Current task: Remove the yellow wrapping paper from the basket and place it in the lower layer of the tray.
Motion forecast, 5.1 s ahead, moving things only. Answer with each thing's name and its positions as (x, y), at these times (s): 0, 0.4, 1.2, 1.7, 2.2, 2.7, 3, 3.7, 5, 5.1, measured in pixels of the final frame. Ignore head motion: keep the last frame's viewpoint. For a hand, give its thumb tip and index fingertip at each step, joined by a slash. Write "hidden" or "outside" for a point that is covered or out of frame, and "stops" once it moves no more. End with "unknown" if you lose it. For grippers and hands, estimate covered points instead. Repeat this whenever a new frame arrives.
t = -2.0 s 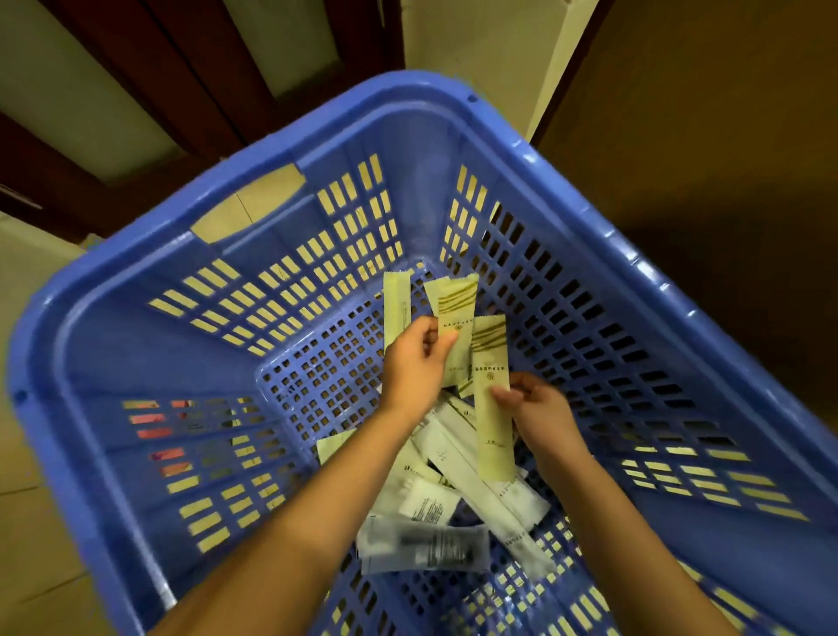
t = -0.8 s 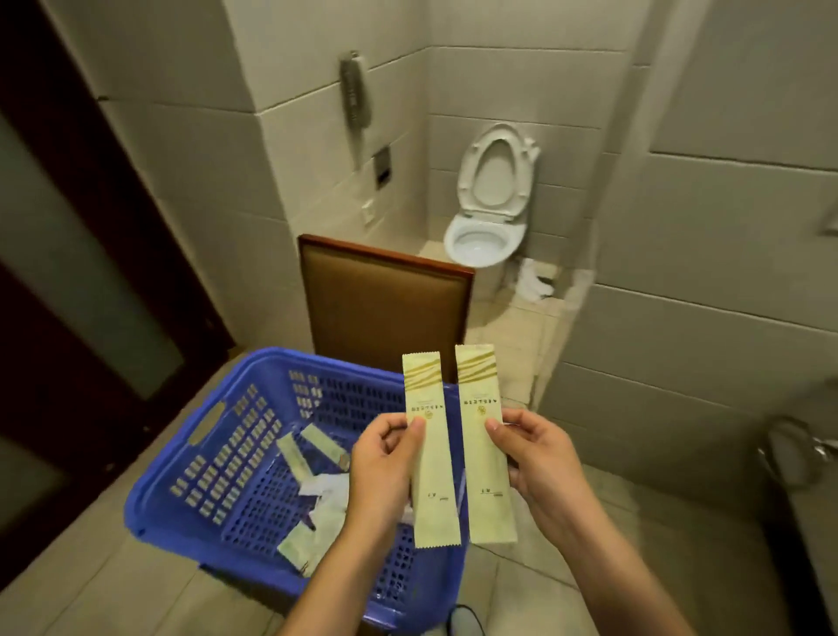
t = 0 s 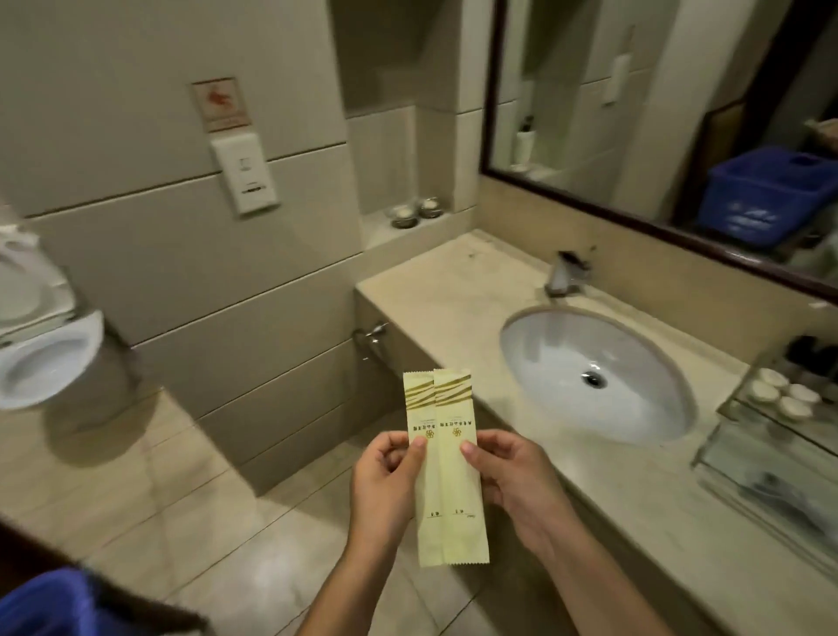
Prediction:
yellow striped paper packet: (424, 468) (670, 410) hidden hidden hidden hidden hidden hidden hidden hidden
yellow striped paper packet: (461, 466) (684, 416) (811, 439) (815, 468) (805, 467) (796, 466) (789, 467) (793, 464) (762, 445) (762, 445)
left hand: (421, 439)/(426, 443) (659, 380)/(665, 387) (798, 401)/(806, 410) (781, 404)/(792, 411) (759, 423)/(758, 428) (757, 440)/(755, 440) (758, 448)/(755, 446) (762, 445)/(753, 430) (714, 423)/(705, 419) (686, 414)/(674, 409)
right hand: (458, 444)/(453, 439) (700, 393)/(694, 389) (817, 423)/(817, 411) (818, 442)/(817, 438) (829, 483)/outside (825, 487)/(827, 460) (816, 520)/(823, 483) outside (825, 454)/(814, 451) (796, 439)/(787, 437)

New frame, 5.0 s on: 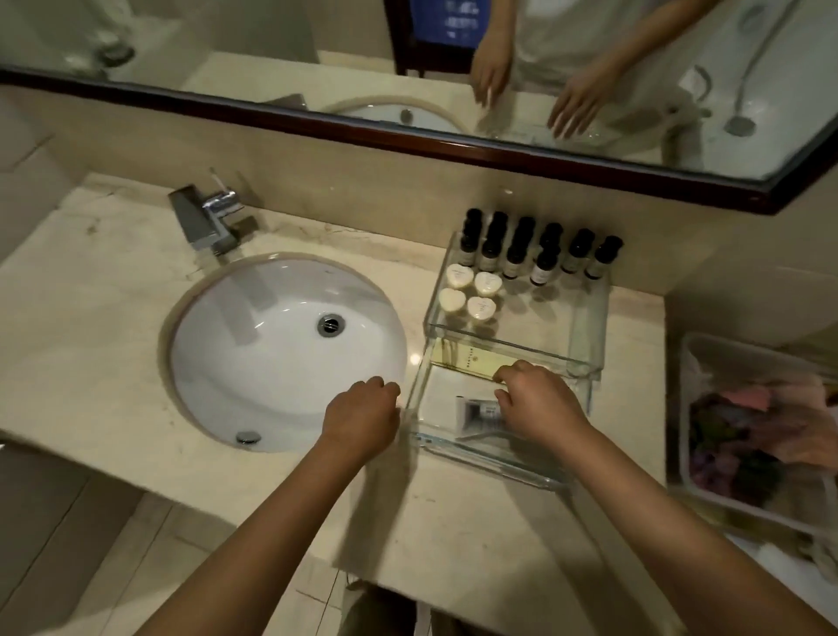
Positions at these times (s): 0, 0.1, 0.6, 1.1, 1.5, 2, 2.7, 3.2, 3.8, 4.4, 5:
left hand: (393, 397)/(392, 385) (354, 412)/(351, 398) outside unknown
right hand: (496, 383)/(494, 373) (464, 386)/(464, 376) outside/(15, 623) unknown

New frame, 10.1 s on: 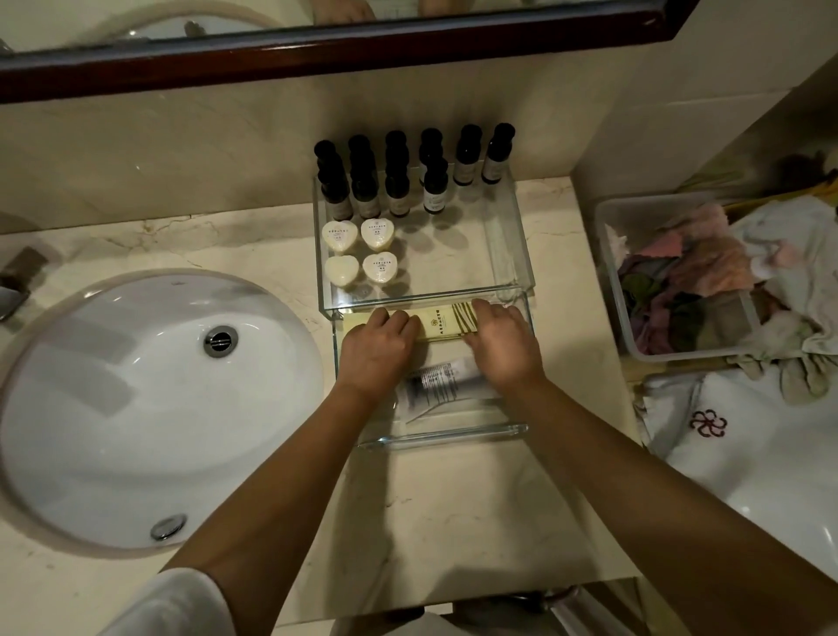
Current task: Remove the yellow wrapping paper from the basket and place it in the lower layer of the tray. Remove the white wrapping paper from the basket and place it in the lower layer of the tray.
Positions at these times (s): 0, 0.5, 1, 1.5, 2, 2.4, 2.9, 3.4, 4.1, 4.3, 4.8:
yellow striped paper packet: (419, 323) (414, 323) (380, 334) stops
left hand: (392, 363)/(399, 342) (365, 371)/(380, 332) (347, 395)/(351, 374) (170, 505)/(172, 486) outside unknown
right hand: (469, 333)/(475, 300) (477, 333)/(476, 305) (500, 324)/(494, 319) (343, 349)/(343, 337) outside unknown

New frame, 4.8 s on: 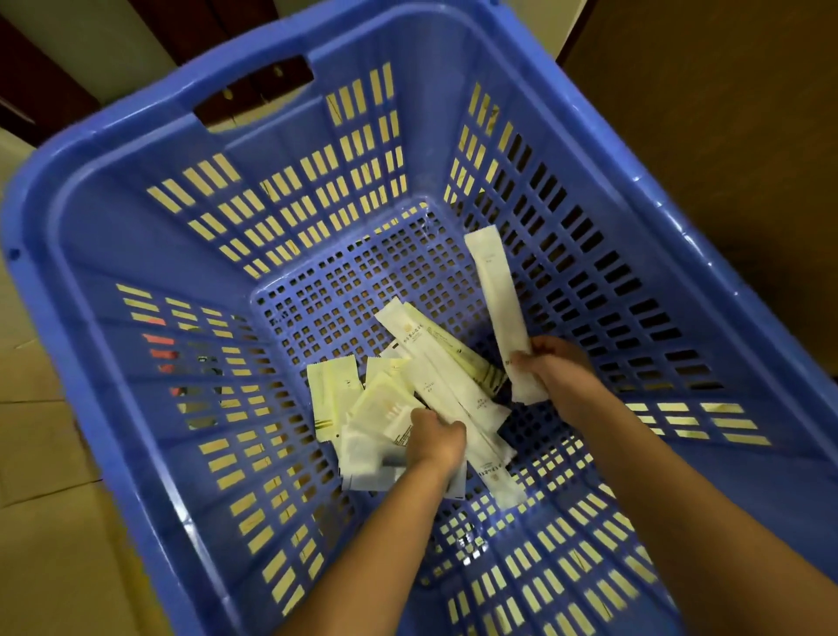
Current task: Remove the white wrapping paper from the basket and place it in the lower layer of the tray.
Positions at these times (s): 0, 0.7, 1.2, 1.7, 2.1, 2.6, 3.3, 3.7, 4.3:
long white paper packet: (505, 315) (472, 344) (464, 348) (507, 333) (660, 429) hidden hidden hidden hidden
long white paper packet: (441, 366) (438, 364) (437, 355) (431, 296) (466, 312) hidden hidden hidden hidden
left hand: (454, 427)/(448, 431) (398, 330)/(378, 326) (404, 311)/(399, 325) (393, 274)/(406, 271) (446, 309)/(480, 330) unknown
right hand: (507, 356)/(512, 353) (493, 369)/(491, 362) (483, 378)/(478, 362) (506, 370)/(508, 335) (694, 510)/(623, 462) unknown

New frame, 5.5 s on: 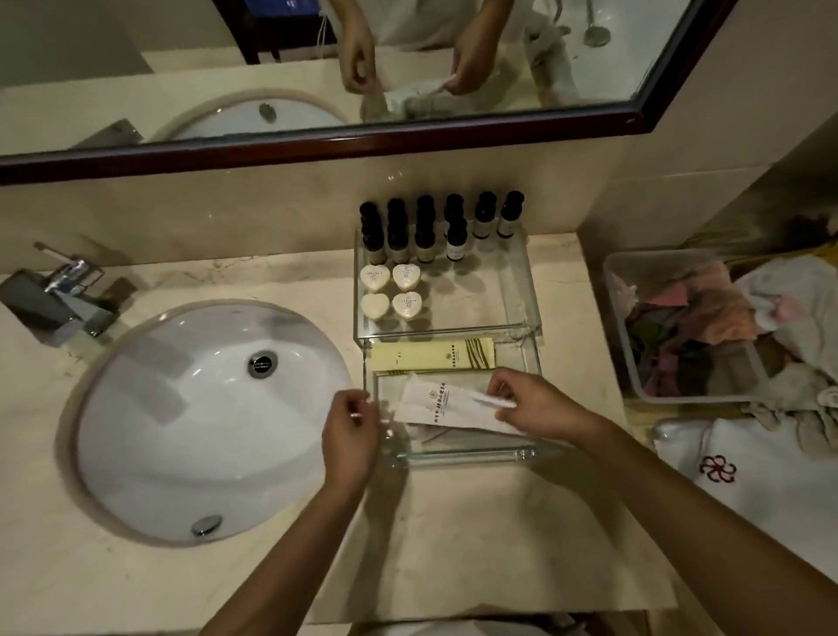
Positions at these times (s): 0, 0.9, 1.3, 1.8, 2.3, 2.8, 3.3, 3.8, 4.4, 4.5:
long white paper packet: (461, 408) (450, 432) (447, 431) (465, 428) (465, 428) (465, 428) (465, 428) (465, 428) hidden hidden
translucent packet with dark item: (456, 388) (456, 388) (458, 386) (462, 389) (469, 394) (480, 392) (477, 392) (479, 398) (459, 489) (453, 513)
left hand: (370, 402)/(372, 397) (412, 417)/(411, 424) (403, 421)/(414, 406) (418, 427)/(420, 412) (444, 426)/(431, 390) (444, 374)/(443, 405) (441, 377)/(437, 382) (449, 386)/(417, 398) outside outside
right hand: (495, 412)/(487, 398) (472, 417)/(459, 409) (467, 415)/(457, 392) (516, 411)/(489, 386) (504, 386)/(485, 371) (537, 409)/(510, 384) (524, 387)/(508, 365) (533, 391)/(509, 370) (335, 496)/(322, 474) (238, 600)/(228, 575)

